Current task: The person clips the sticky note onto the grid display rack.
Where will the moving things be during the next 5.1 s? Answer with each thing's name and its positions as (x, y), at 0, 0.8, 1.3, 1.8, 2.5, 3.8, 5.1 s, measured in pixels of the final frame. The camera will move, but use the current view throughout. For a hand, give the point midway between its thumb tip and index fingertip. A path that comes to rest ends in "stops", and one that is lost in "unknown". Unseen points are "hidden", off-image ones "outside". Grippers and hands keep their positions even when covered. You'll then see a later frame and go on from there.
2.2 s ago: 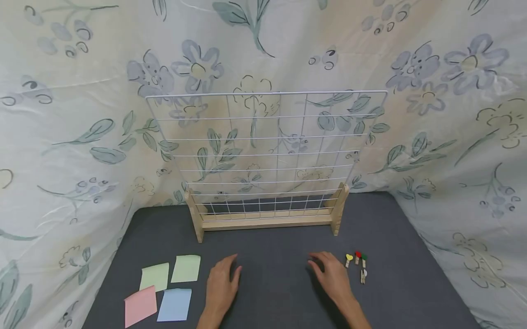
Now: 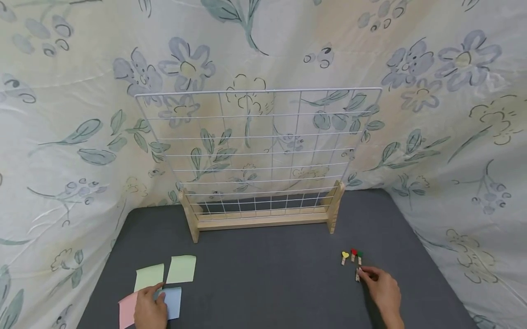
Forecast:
blue sticky note: (169, 303) (177, 297) (191, 286) (202, 278) (208, 261) (208, 243) (207, 224)
wooden clip with white heart: (358, 273) (356, 273) (347, 265) (331, 253) (309, 241) (298, 218) (279, 198)
left hand: (161, 293) (158, 298) (172, 284) (186, 271) (193, 253) (193, 232) (194, 214)
right hand: (364, 272) (360, 269) (350, 263) (332, 251) (309, 238) (299, 214) (280, 196)

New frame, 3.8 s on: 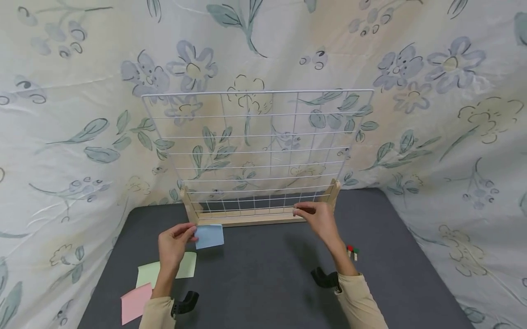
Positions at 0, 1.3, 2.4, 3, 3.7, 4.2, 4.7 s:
blue sticky note: (209, 236) (209, 217) (207, 194) (203, 182) (200, 168) (193, 153) (192, 135)
wooden clip with white heart: (295, 212) (278, 193) (253, 175) (245, 160) (231, 144) (216, 124) (199, 98)
left hand: (195, 227) (196, 209) (192, 185) (187, 172) (183, 155) (175, 140) (174, 121)
right hand: (296, 209) (278, 191) (253, 172) (245, 157) (231, 140) (214, 118) (195, 91)

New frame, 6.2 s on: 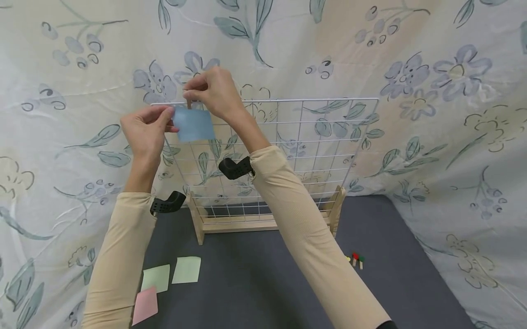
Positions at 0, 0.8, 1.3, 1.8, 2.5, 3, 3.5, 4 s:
left hand: (174, 106) (174, 106) (174, 106) (173, 105) (180, 125) (187, 152) (192, 171) (192, 186)
right hand: (185, 94) (181, 95) (180, 96) (187, 89) (214, 126) (234, 154) (248, 171) (266, 189)

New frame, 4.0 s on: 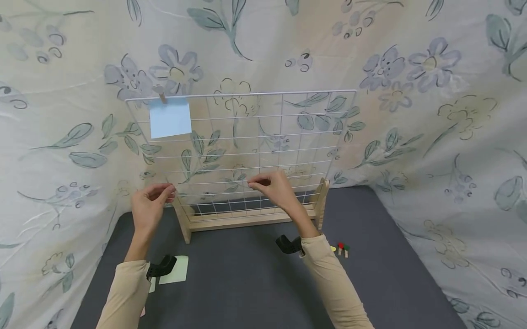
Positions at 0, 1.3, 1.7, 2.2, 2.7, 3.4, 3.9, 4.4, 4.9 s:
green sticky note: (175, 271) (175, 271) (175, 271) (175, 271) (178, 266) (188, 260) (193, 248) (198, 242) (201, 230)
wooden clip with green heart: (346, 249) (346, 249) (346, 249) (346, 249) (344, 249) (344, 251) (337, 240) (315, 232) (297, 221)
left hand: (174, 186) (166, 248) (164, 255) (164, 261) (165, 262) (172, 263) (177, 252) (183, 242) (189, 227)
right hand: (251, 184) (295, 222) (323, 230) (351, 247) (350, 251) (350, 253) (342, 239) (318, 232) (300, 222)

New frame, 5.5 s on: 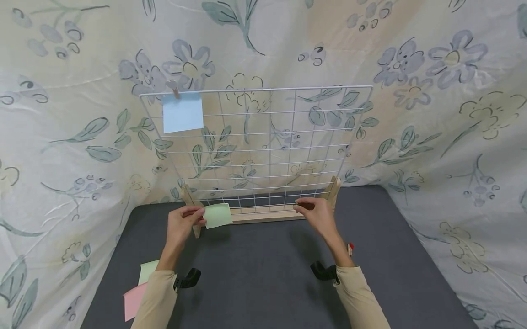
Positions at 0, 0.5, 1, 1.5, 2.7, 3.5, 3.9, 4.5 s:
green sticky note: (217, 216) (221, 201) (232, 193) (241, 188) (244, 156) (244, 136) (243, 134) (235, 117)
wooden clip with green heart: (296, 207) (285, 196) (277, 179) (273, 169) (269, 135) (268, 122) (270, 121) (267, 107)
left hand: (204, 209) (207, 194) (220, 185) (229, 178) (229, 147) (227, 124) (226, 123) (217, 103)
right hand: (297, 205) (286, 193) (278, 178) (274, 167) (271, 132) (271, 118) (271, 117) (268, 103)

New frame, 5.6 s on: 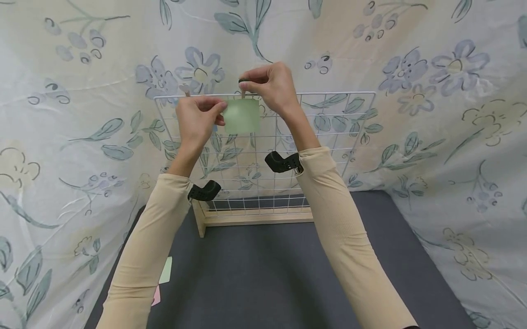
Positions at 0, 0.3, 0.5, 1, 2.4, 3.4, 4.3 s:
left hand: (227, 101) (227, 100) (227, 100) (228, 98) (229, 131) (213, 182) (199, 230)
right hand: (241, 80) (239, 80) (239, 81) (237, 84) (269, 125) (305, 177) (330, 217)

